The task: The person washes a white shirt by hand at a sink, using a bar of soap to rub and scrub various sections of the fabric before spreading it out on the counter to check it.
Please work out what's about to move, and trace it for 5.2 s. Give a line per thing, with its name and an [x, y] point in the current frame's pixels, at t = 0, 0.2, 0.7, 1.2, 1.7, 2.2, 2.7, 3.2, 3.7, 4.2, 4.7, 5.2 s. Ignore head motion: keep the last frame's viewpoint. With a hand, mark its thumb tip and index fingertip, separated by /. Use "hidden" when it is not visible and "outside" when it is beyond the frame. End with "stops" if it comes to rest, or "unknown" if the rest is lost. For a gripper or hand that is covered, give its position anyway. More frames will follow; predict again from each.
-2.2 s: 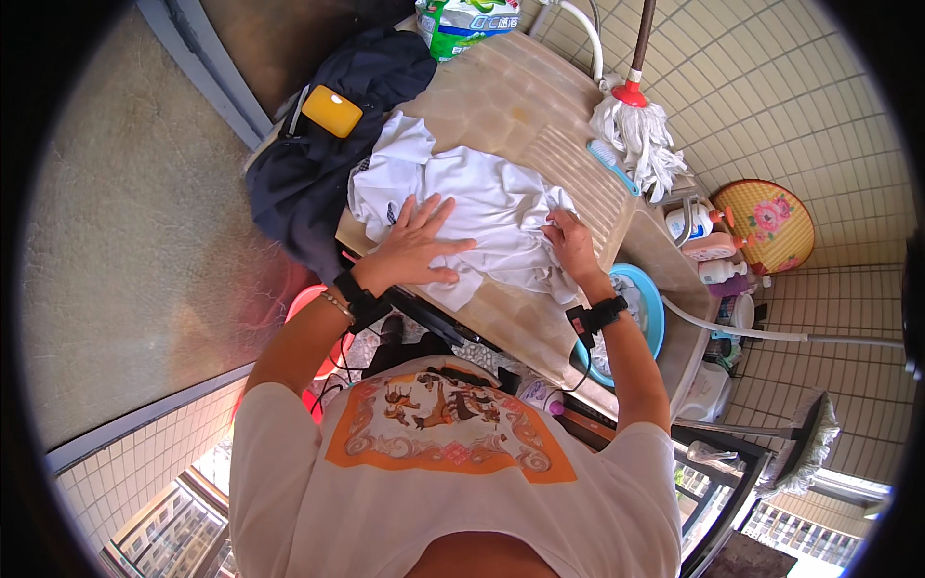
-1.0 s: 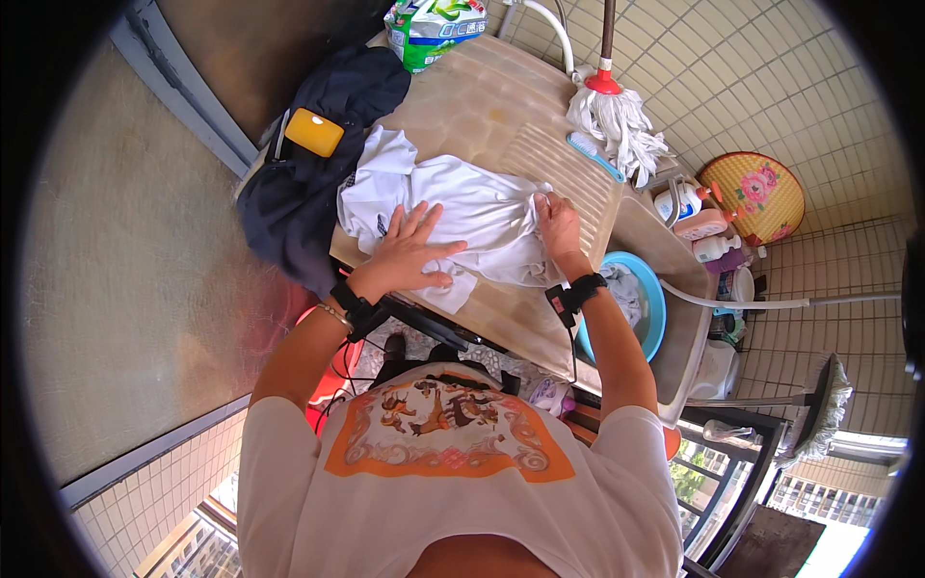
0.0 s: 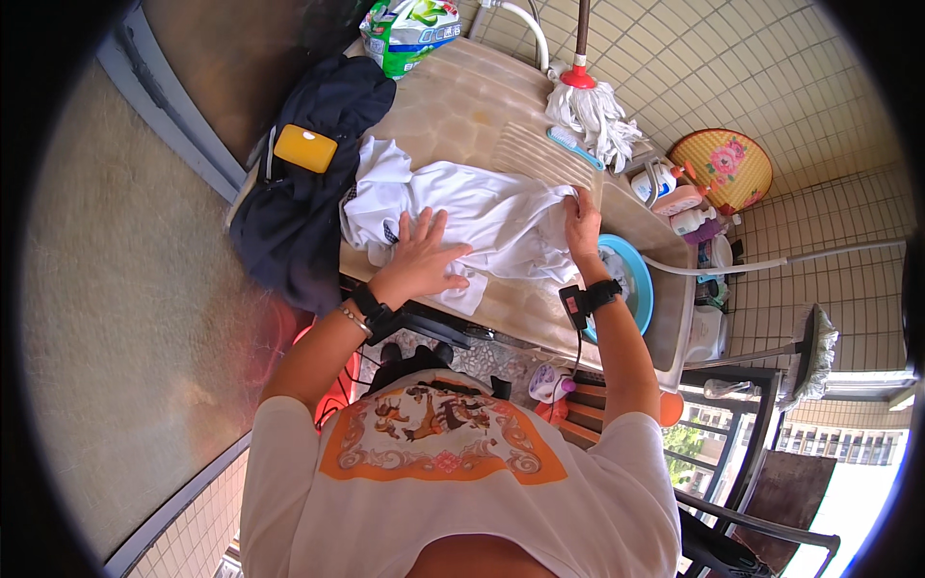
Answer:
white shirt: [462, 218] [466, 218] [471, 222] [475, 223] [473, 216] [482, 195] [490, 209] [483, 212] [477, 215] [495, 221] [495, 213] [489, 209]
left hand: [465, 285]/[473, 248] [458, 257]/[457, 230] [447, 243]/[451, 241] [405, 188]/[410, 187] [387, 160]/[387, 161] [511, 235]/[509, 227] [473, 165]/[477, 158] [475, 247]/[470, 227] [467, 258]/[455, 242] [491, 181]/[480, 172] [501, 149]/[512, 154] [492, 146]/[503, 148]
right hand: [568, 201]/[570, 192] [582, 238]/[573, 232] [518, 235]/[517, 229] [477, 231]/[475, 222] [551, 207]/[542, 206] [559, 201]/[550, 200] [572, 190]/[573, 185] [553, 215]/[551, 209] [533, 229]/[532, 221] [547, 210]/[552, 207] [532, 221]/[540, 207] [537, 233]/[552, 229]

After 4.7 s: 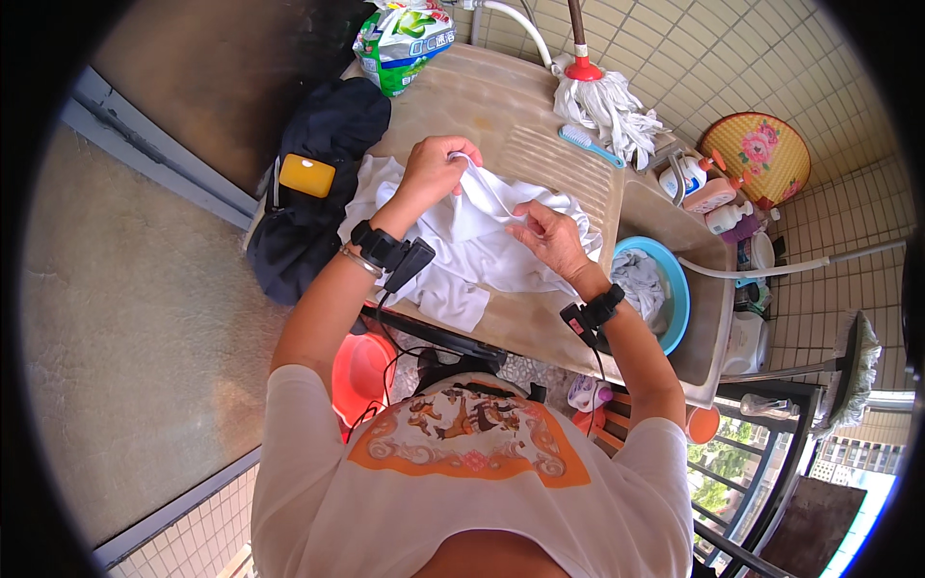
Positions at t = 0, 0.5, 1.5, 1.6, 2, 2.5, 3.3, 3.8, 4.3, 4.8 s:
white shirt: [465, 231] [462, 227] [459, 235] [460, 235] [457, 238] [463, 235] [462, 232] [447, 229] stops
left hand: [461, 164]/[475, 168] [447, 163]/[460, 164] [406, 223]/[413, 215] [409, 221]/[413, 214] [410, 207]/[405, 202] [422, 166]/[420, 173] [452, 245]/[443, 236] [437, 249]/[431, 239] [434, 258]/[430, 241] [436, 257]/[431, 243]
right hand: [510, 236]/[520, 220] [525, 246]/[543, 241] [537, 226]/[542, 217] [542, 224]/[547, 217] [565, 228]/[571, 226] [568, 243]/[571, 248] [576, 214]/[569, 217] [460, 251]/[457, 244] [476, 251]/[471, 244] [534, 247]/[536, 231]

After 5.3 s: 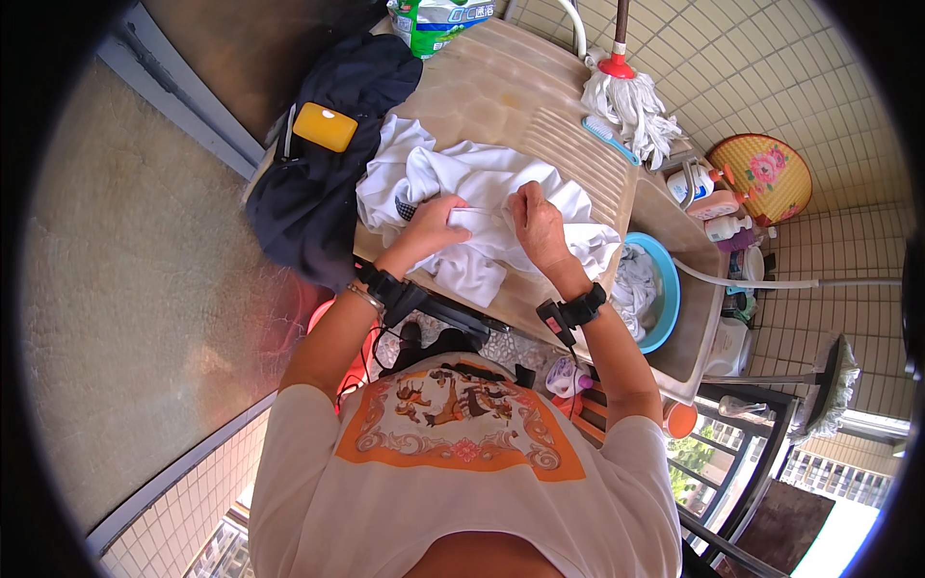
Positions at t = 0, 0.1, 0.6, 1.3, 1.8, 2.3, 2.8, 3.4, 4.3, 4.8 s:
white shirt: [483, 202] [471, 189] [469, 205] stops
left hand: [469, 238]/[465, 214] [467, 236]/[466, 211] [455, 231]/[458, 215] [450, 232]/[460, 213] [450, 233]/[460, 215] [447, 237]/[465, 217] [445, 244]/[462, 220] [445, 248]/[467, 222] [450, 241]/[464, 224] [455, 227]/[465, 218]
right hand: [502, 203]/[510, 202] [466, 221]/[473, 213] [519, 219]/[523, 218] [491, 220]/[495, 212] [485, 211]/[491, 212] [491, 227]/[494, 222] [510, 212]/[519, 220] [474, 244]/[475, 227] [550, 221]/[559, 216] [493, 241]/[492, 235]

